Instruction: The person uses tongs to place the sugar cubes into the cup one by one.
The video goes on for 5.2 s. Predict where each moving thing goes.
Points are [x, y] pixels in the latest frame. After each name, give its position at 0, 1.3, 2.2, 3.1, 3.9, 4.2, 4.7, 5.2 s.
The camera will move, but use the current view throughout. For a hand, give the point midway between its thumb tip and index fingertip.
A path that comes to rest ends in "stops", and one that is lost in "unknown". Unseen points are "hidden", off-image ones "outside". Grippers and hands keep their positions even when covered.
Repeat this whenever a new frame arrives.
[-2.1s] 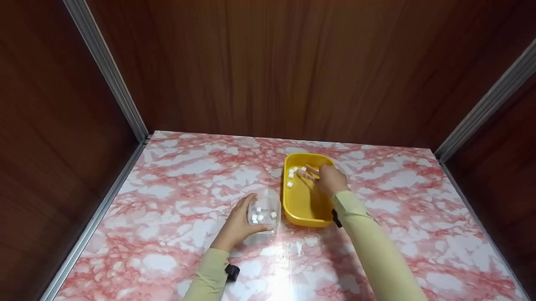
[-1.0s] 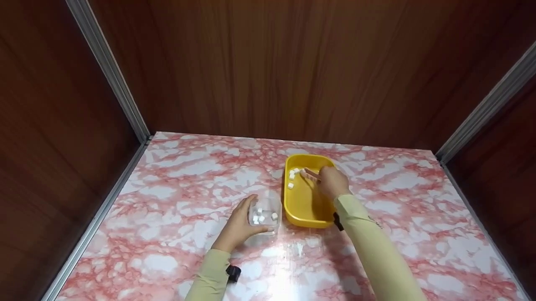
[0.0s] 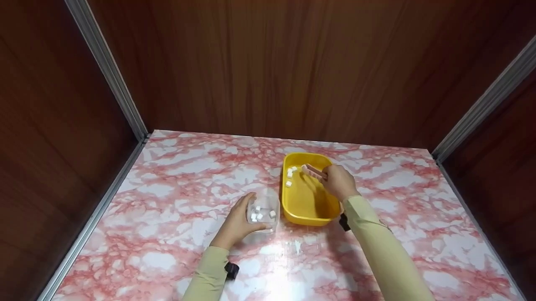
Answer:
pink tongs: [317, 174] [320, 180] [325, 188] [304, 198] [287, 210] [283, 212] stops
white sugar cube: [304, 167] [305, 170] [307, 178] [282, 188] [265, 202] [261, 205] stops
right hand: [325, 178] [330, 183] [337, 191] [319, 201] [296, 214] [294, 216] stops

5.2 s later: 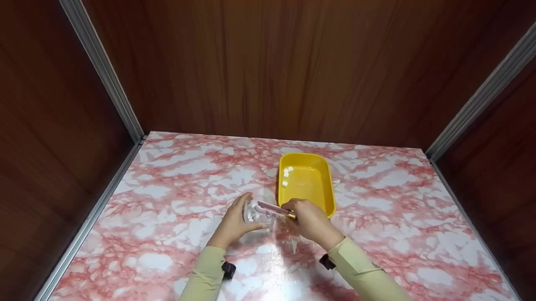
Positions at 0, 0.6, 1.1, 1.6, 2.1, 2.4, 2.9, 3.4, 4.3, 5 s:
pink tongs: [276, 211] [274, 210] [275, 211] [275, 210] [279, 204] [282, 204] [295, 198] [304, 197] [316, 190] [315, 190]
right hand: [287, 214] [285, 215] [285, 216] [285, 214] [290, 209] [293, 206] [305, 201] [314, 201] [326, 194] [324, 194]

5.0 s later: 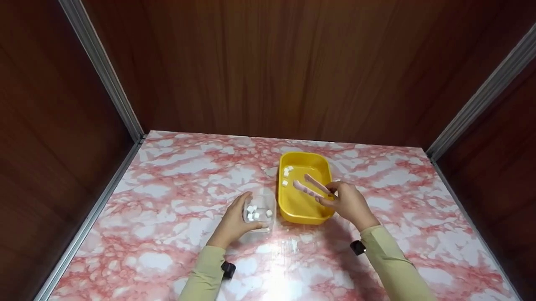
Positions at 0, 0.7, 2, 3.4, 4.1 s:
pink tongs: [315, 189] [315, 187] [308, 181] [303, 185] [301, 186]
right hand: [324, 194] [326, 192] [317, 184] [312, 185] [311, 187]

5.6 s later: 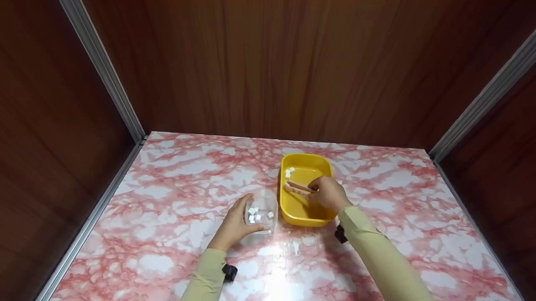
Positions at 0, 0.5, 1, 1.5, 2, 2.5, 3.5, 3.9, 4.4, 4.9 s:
pink tongs: [302, 190] [303, 189] [307, 187] [311, 188] [314, 190] [315, 191] [307, 197] [300, 200] [290, 208] [285, 213]
white sugar cube: [286, 186] [288, 185] [290, 182] [293, 181] [295, 182] [296, 183] [288, 189] [279, 192] [268, 201] [262, 208]
right hand: [311, 192] [313, 191] [316, 189] [320, 190] [322, 193] [325, 194] [320, 199] [312, 203] [302, 211] [295, 216]

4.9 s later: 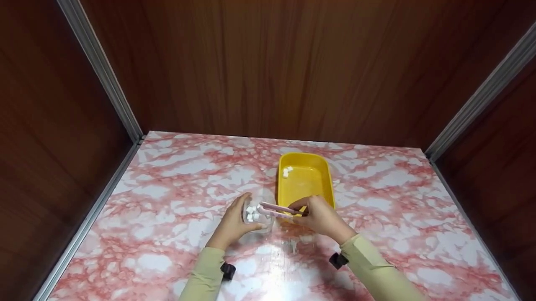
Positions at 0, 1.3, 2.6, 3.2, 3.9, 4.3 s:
pink tongs: [282, 212] [280, 213] [280, 215] [286, 210] [297, 195] [303, 185]
right hand: [293, 215] [292, 217] [292, 220] [297, 213] [307, 198] [313, 187]

